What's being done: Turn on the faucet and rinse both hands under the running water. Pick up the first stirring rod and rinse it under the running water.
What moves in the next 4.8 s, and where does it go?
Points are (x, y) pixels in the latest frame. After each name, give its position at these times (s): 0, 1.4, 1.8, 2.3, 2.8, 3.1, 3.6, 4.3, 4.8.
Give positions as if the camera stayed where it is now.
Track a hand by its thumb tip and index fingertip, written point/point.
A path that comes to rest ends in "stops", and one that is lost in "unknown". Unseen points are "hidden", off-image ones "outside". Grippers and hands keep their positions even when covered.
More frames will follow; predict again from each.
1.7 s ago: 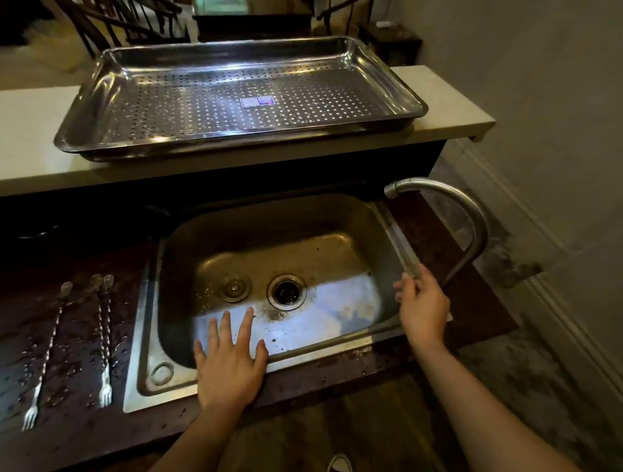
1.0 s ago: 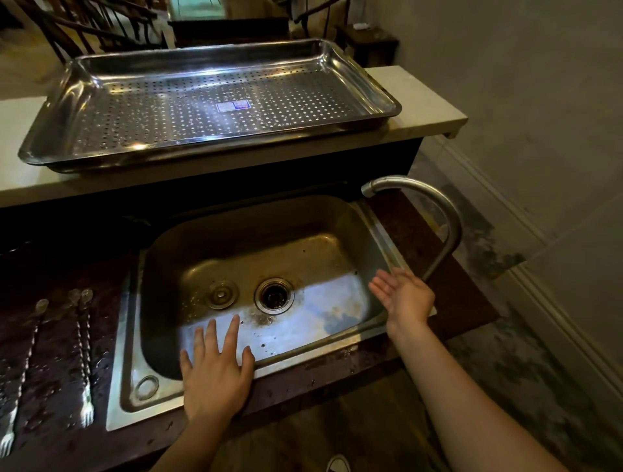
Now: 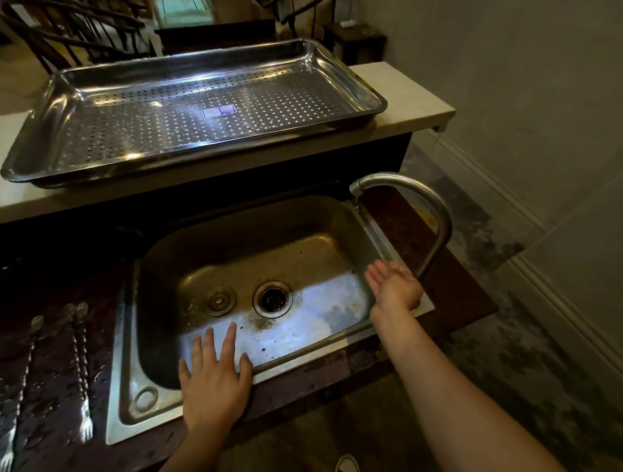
twisted metal stirring rod: (78, 371) (78, 371) (78, 371) (62, 367) (58, 370) (43, 366) (46, 368) (253, 338) (281, 316)
left hand: (244, 354)/(228, 322) (115, 418)/(94, 393) (78, 375)/(67, 385) (50, 379)/(51, 384) (70, 368)/(52, 378) (45, 367)/(36, 376) (33, 375)/(29, 378) (244, 356)/(245, 345) (274, 320)/(280, 313)
right hand: (391, 270)/(388, 266) (191, 368)/(191, 357) (198, 367)/(203, 357) (200, 367)/(202, 361) (205, 370)/(203, 365) (203, 369)/(202, 365) (201, 363)/(201, 361) (287, 285)/(276, 296) (308, 276)/(308, 276)

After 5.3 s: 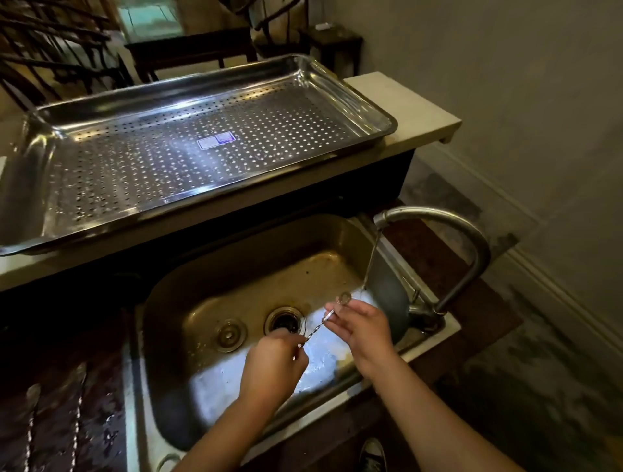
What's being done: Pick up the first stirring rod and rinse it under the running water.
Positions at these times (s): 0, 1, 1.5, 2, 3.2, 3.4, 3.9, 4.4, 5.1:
twisted metal stirring rod: (305, 342) (315, 337) (320, 327) (322, 324) (328, 315) (328, 317) (335, 305) (340, 306) (345, 300)
left hand: (299, 349)/(308, 336) (311, 345)/(318, 335) (316, 333)/(324, 323) (320, 327)/(326, 319) (323, 321)/(330, 316) (323, 323)/(330, 320) (327, 312)/(338, 313) (330, 311)/(343, 312) (336, 306)/(348, 309)
right hand: (335, 308)/(333, 307) (345, 303)/(346, 305) (352, 296)/(355, 290) (356, 288)/(358, 285) (350, 277)/(353, 273) (366, 267)/(357, 278) (364, 267)/(352, 262) (368, 258)/(359, 260) (373, 251)/(363, 247)

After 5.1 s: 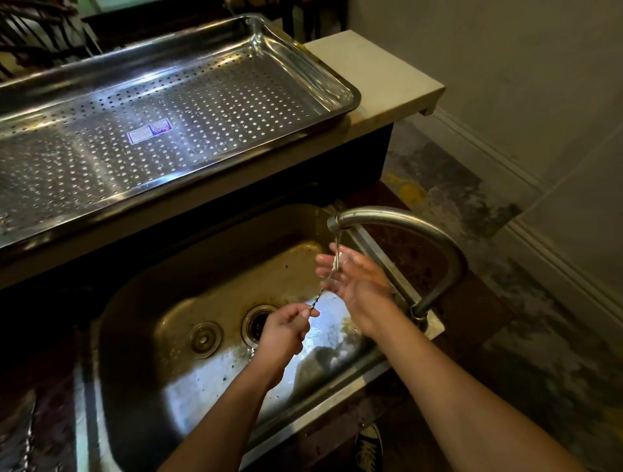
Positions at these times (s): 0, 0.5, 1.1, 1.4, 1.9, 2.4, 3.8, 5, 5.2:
twisted metal stirring rod: (312, 308) (315, 292) (331, 283) (329, 290) (328, 288) (337, 283) (281, 282) (231, 341) (191, 373)
left hand: (305, 313)/(317, 317) (312, 300)/(317, 304) (327, 295)/(333, 288) (330, 297)/(340, 294) (334, 291)/(341, 288) (336, 267)/(343, 260) (263, 280)/(263, 275) (232, 339)/(239, 330) (190, 376)/(202, 369)
right hand: (342, 251)/(331, 246) (323, 271)/(320, 271) (332, 257)/(332, 268) (329, 256)/(328, 266) (324, 263)/(318, 262) (329, 250)/(327, 234) (331, 274)/(326, 269) (265, 364)/(270, 363) (277, 366)/(284, 373)

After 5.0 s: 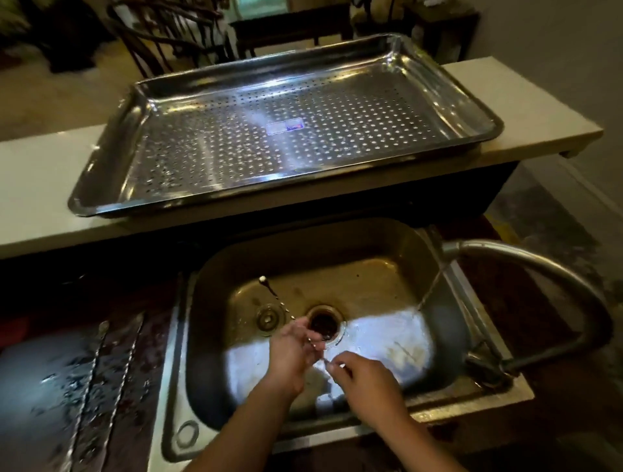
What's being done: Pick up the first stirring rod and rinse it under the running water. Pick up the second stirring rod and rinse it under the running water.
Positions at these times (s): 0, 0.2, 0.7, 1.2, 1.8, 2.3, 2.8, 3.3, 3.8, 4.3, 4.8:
twisted metal stirring rod: (302, 329) (257, 345) (240, 355) (249, 348) stops
twisted metal stirring rod: (122, 389) (122, 389) (122, 389) (122, 389) (112, 386) (122, 388) (255, 384) (313, 400) (312, 391) (332, 379) (351, 376)
left hand: (303, 328)/(310, 321) (256, 348)/(267, 345) (235, 359)/(235, 357) (230, 353)/(232, 343) (108, 405)/(112, 403) (133, 391)/(126, 394) (261, 384)/(266, 376) (314, 402)/(319, 402) (311, 393)/(317, 393) (328, 381)/(335, 381) (337, 373)/(350, 385)
right hand: (330, 361)/(333, 362) (339, 367)/(343, 377) (334, 374)/(340, 382) (333, 375)/(340, 384) (333, 382)/(339, 394) (335, 381)/(342, 391) (340, 362)/(338, 372) (369, 343)/(358, 346) (354, 346)/(356, 340) (380, 334)/(377, 326) (390, 329)/(389, 325)

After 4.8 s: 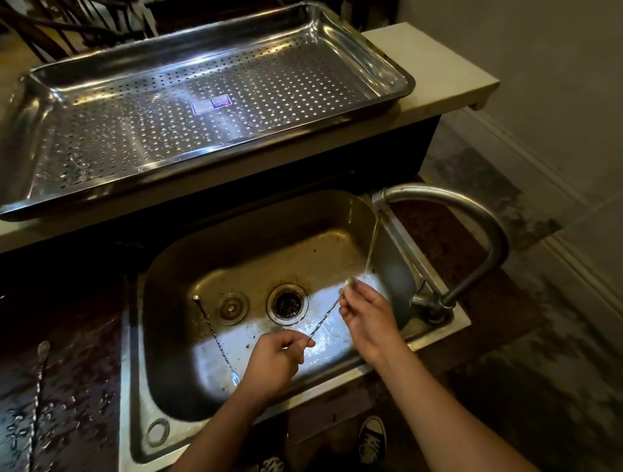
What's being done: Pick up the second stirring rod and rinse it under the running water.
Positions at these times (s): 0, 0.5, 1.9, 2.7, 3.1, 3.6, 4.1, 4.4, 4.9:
twisted metal stirring rod: (310, 338) (315, 319) (317, 306) (320, 308) (323, 306) (341, 293) (351, 278) (353, 276) (357, 266)
left hand: (300, 340)/(312, 347) (315, 323)/(320, 321) (317, 308)/(320, 307) (318, 312)/(323, 312) (315, 309)/(324, 310) (335, 295)/(345, 302) (345, 280)/(356, 289) (348, 277)/(354, 293) (347, 256)/(359, 278)
right hand: (343, 289)/(342, 285) (364, 271)/(361, 271) (348, 269)/(355, 261) (355, 261)/(358, 262) (356, 260)/(356, 248) (376, 233)/(361, 242) (366, 244)/(358, 244) (369, 229)/(359, 224) (371, 226)/(362, 225)

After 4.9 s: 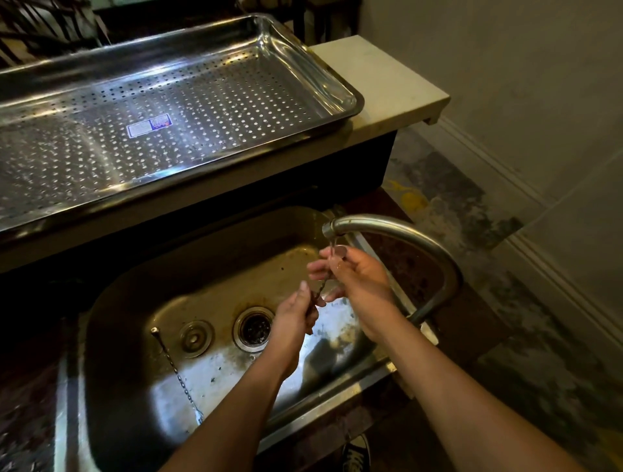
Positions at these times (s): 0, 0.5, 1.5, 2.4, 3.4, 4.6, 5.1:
twisted metal stirring rod: (318, 294) (327, 290) (315, 283) (313, 265) (272, 271) (326, 296) (323, 308)
left hand: (308, 283)/(321, 305) (321, 292)/(333, 303) (329, 273)/(331, 261) (289, 246)/(292, 245) (220, 275)/(222, 271) (333, 262)/(345, 266) (344, 262)/(353, 265)
right hand: (328, 253)/(319, 252) (336, 243)/(322, 253) (321, 256)/(315, 244) (311, 267)/(303, 261) (319, 265)/(318, 264) (324, 311)/(316, 310) (322, 326)/(315, 325)

